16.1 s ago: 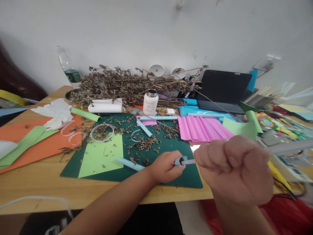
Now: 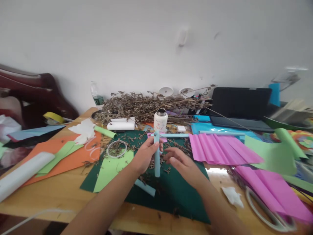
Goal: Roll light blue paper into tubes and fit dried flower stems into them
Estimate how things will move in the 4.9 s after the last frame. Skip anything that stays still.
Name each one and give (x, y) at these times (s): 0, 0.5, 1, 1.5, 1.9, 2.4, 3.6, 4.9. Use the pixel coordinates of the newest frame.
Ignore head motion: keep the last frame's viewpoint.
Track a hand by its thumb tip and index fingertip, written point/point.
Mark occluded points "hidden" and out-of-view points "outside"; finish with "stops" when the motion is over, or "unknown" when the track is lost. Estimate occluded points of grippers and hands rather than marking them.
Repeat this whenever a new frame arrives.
light blue paper tube: (157, 155) (149, 152) (150, 153) (153, 158) (155, 157) (153, 157) (151, 151) (165, 174)
long translucent plastic rod: (219, 176) (191, 179) (191, 179) (191, 179) (191, 179) (191, 179) (191, 179) hidden
left hand: (160, 143)/(162, 144) (150, 148)/(147, 141) (146, 146)/(143, 140) (142, 143)/(142, 143) (141, 146)/(144, 145) (139, 146)/(144, 145) (144, 144)/(146, 141) (167, 177)/(177, 170)
right hand: (168, 160)/(164, 152) (150, 161)/(149, 155) (151, 162)/(149, 156) (155, 160)/(151, 159) (157, 157)/(152, 159) (156, 161)/(150, 162) (156, 160)/(151, 160) (211, 159)/(207, 161)

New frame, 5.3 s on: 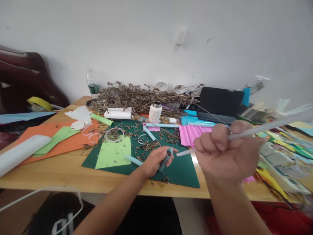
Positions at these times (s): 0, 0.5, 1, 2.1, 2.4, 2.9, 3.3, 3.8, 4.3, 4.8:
long translucent plastic rod: (240, 135) (214, 138) (204, 135) (202, 132) (188, 126) (192, 132) (191, 133) (186, 128) (187, 128) (190, 135)
left hand: (166, 151)/(176, 152) (166, 154)/(173, 158) (167, 155)/(174, 157) (166, 155)/(171, 159) (166, 156)/(171, 159) (167, 156)/(172, 161) stops
right hand: (258, 133)/(237, 135) (203, 147)/(202, 143) (193, 139)/(191, 142) (187, 140)/(176, 146) (185, 140)/(172, 147) (189, 142)/(175, 150) (187, 144)/(174, 151) (183, 142)/(172, 150) (182, 140)/(171, 149) (181, 149)/(171, 158)

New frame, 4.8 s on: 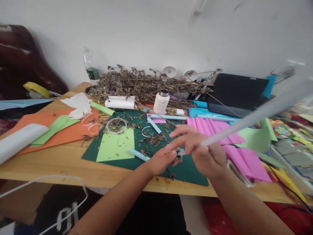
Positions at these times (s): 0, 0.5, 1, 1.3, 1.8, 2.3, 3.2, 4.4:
light blue paper tube: (179, 154) (179, 156) (179, 156) (167, 151) (167, 186) (163, 196) (142, 217) (138, 174)
long translucent plastic rod: (225, 133) (229, 141) (252, 143) (175, 129) (271, 214) (282, 209) hidden (180, 224)
left hand: (177, 151)/(180, 161) (178, 153)/(183, 161) (175, 156)/(180, 163) (162, 142)/(168, 143) (168, 196)/(170, 184) (162, 209)/(168, 192) (138, 224)/(149, 211) (129, 147)/(135, 148)
right hand: (205, 151)/(188, 160) (201, 149)/(184, 158) (292, 146)/(243, 132) (182, 136)/(179, 133) unknown

